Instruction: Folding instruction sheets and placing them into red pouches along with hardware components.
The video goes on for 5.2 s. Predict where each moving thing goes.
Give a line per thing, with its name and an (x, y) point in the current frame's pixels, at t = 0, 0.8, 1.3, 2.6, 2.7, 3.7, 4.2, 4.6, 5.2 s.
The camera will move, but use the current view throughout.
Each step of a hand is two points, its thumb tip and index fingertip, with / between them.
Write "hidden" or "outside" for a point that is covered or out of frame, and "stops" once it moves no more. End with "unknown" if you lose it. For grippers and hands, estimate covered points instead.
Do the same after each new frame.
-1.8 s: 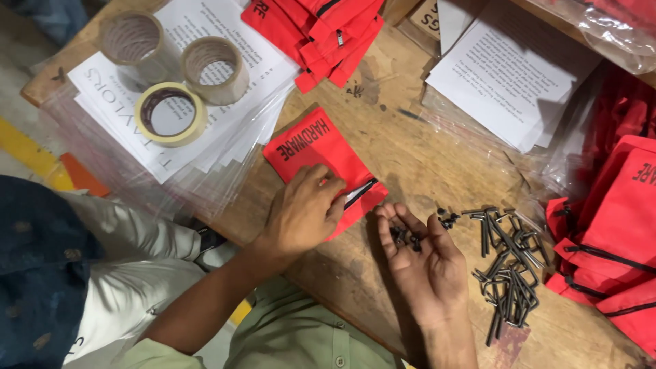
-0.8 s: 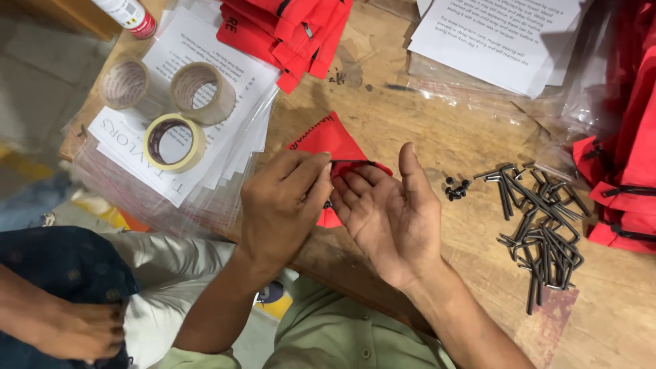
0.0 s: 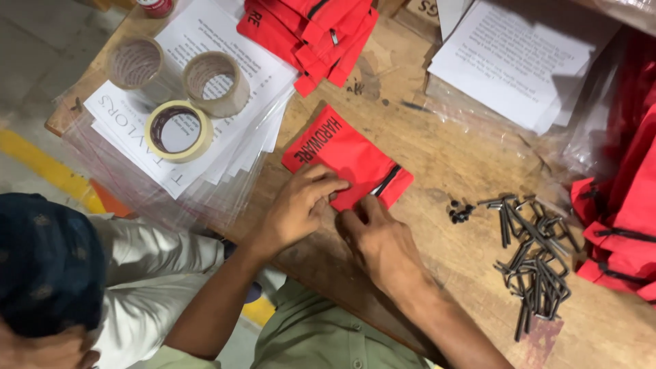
red HARDWARE zipper pouch: (348, 164) (331, 167) (323, 169) outside stops
white printed instruction sheet: (518, 64) (518, 64) (518, 64) (518, 64) (518, 64) (518, 64) (483, 38) (492, 36) (485, 34)
left hand: (320, 200)/(346, 182) (325, 220)/(313, 228) (313, 216)/(289, 218) (370, 208)/(376, 186) (396, 205)/(405, 183) (399, 174)/(405, 154) stops
right hand: (349, 230)/(346, 216) (383, 181)/(382, 180) (359, 196)/(339, 158) (611, 249)/(591, 219) (570, 178)/(570, 154) (411, 82)/(411, 39) (412, 64)/(417, 37) (423, 64)/(419, 38) (406, 75)/(404, 44)

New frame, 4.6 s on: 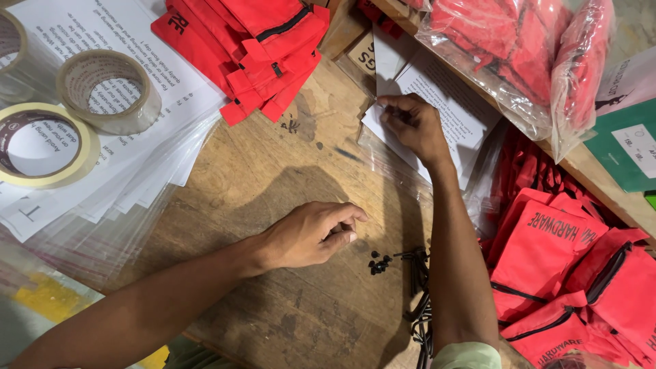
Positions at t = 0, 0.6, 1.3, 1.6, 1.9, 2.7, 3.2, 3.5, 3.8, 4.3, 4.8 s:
white printed instruction sheet: (435, 119) (433, 118) (434, 117) (433, 114) (426, 127) (432, 120) (431, 121) (432, 123) (428, 126) (425, 126) (447, 102)
left hand: (351, 237)/(362, 217) (352, 237)/(362, 218) (351, 237)/(361, 217) (352, 234)/(363, 214) (378, 173)/(375, 152) (394, 138)/(394, 133) (394, 134)/(390, 126) (398, 135)/(397, 132) (398, 138)/(397, 133) (396, 136)/(396, 133) (383, 141)/(373, 89)
right hand: (378, 124)/(380, 100) (364, 131)/(369, 101) (369, 119)/(370, 98) (388, 108)/(383, 84) (416, 97)/(404, 84) (404, 153)/(399, 127) (405, 148)/(400, 129) (401, 151)/(398, 135) (401, 149)/(397, 135) (399, 151)/(396, 135) (432, 127)/(436, 133)

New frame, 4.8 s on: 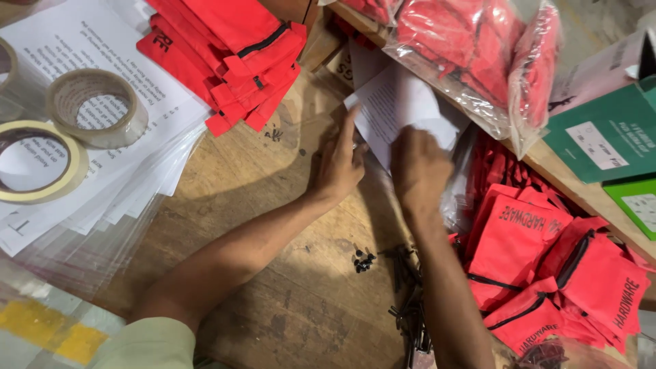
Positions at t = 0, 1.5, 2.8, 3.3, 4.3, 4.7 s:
white printed instruction sheet: (418, 108) (252, 250) (225, 253) (227, 251) (218, 272) (214, 277)
left hand: (361, 147)/(348, 99) (168, 269)/(169, 231) (166, 256)/(196, 234) (173, 255)/(196, 236) (172, 284)/(201, 236) (167, 290)/(199, 240)
right hand: (406, 131)/(410, 137) (304, 259)/(316, 233) (242, 327)/(214, 280) (255, 313)/(215, 277) (225, 254)/(249, 202) (233, 247)/(254, 206)

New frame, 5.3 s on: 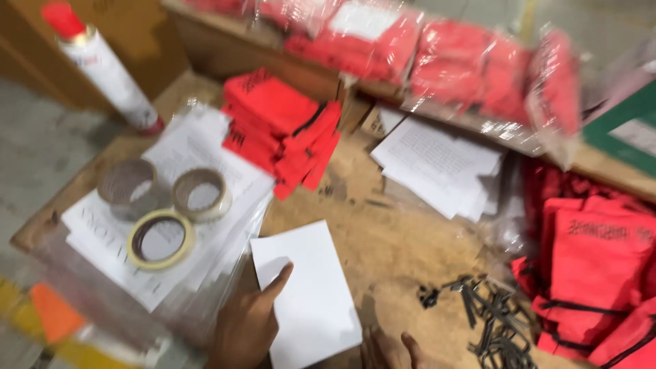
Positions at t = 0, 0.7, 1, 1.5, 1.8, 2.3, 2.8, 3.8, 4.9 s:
white printed instruction sheet: (305, 294) (335, 247) (349, 245) (342, 240) (338, 250) (313, 261) (312, 261) (315, 254) (310, 261)
left hand: (265, 308)/(290, 266) (351, 320)/(346, 275) (327, 312)/(341, 292) (322, 330)/(325, 314) (318, 325)/(321, 317) (312, 323)/(307, 309) (306, 311)/(301, 306) (317, 301)/(313, 303) (288, 266)/(298, 257)
right hand: (371, 352)/(369, 338) (363, 269)/(350, 265) (380, 269)/(383, 257) (402, 247)/(394, 261) (373, 271)/(372, 255) (342, 305)/(324, 273) (338, 311)/(319, 285) (369, 283)/(370, 243) (345, 294)/(349, 264)

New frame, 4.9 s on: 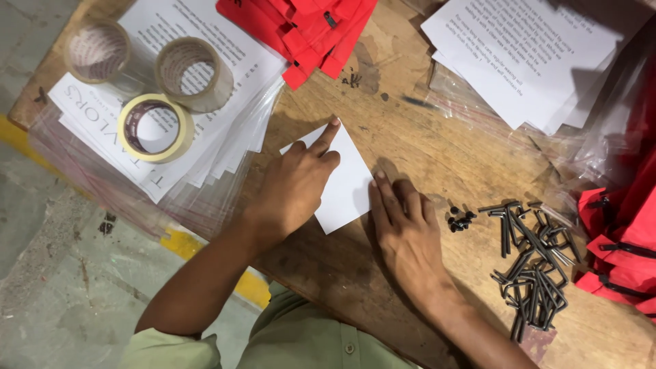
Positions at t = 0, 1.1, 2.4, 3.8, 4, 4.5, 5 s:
white printed instruction sheet: (333, 176) (331, 195) (335, 143) (415, 193) (412, 193) (403, 192) (412, 178)
red HARDWARE zipper pouch: outside outside (644, 64) (315, 153) stops
left hand: (308, 181)/(321, 170) (332, 175)/(350, 140) (308, 139)/(306, 136) (352, 179)/(346, 174) (346, 174)/(344, 163) (343, 174)/(347, 157) (344, 179)/(360, 159)
right hand: (371, 214)/(378, 182) (353, 179)/(364, 166) (605, 145)/(631, 135) (412, 227)/(409, 209) (398, 237)/(394, 222) (388, 238)/(382, 222) (392, 221)/(388, 207)

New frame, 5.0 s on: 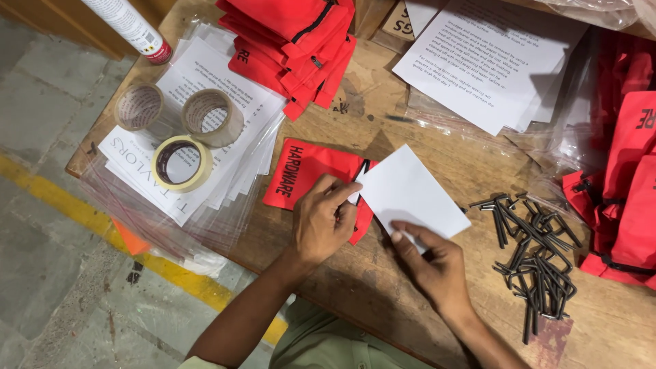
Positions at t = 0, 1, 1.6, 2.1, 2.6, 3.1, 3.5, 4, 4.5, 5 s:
white printed instruction sheet: (410, 197) (404, 209) (406, 206) (401, 227) (402, 218) (402, 212) (388, 214) (383, 215) (380, 216) (382, 221)
red HARDWARE zipper pouch: (316, 184) (313, 184) (305, 194) (298, 190) (294, 195) (293, 196) (295, 183) (298, 176) (305, 173) (318, 172)
left hand: (346, 204)/(358, 184) (356, 193)/(350, 190) (361, 188)/(353, 184) (354, 185)/(350, 181) (346, 195)/(357, 180) (348, 189)/(347, 171) (342, 176)/(344, 161) (346, 179)/(347, 165) (353, 180)/(354, 168) (362, 187)/(363, 177)
right hand: (398, 240)/(393, 227) (398, 229)/(395, 211) (406, 218)/(402, 204) (406, 233)/(397, 215) (407, 229)/(397, 213) (405, 222)/(401, 207) (393, 229)/(387, 212) (383, 227)/(382, 208) (380, 228)/(373, 214) (381, 228)/(375, 213)

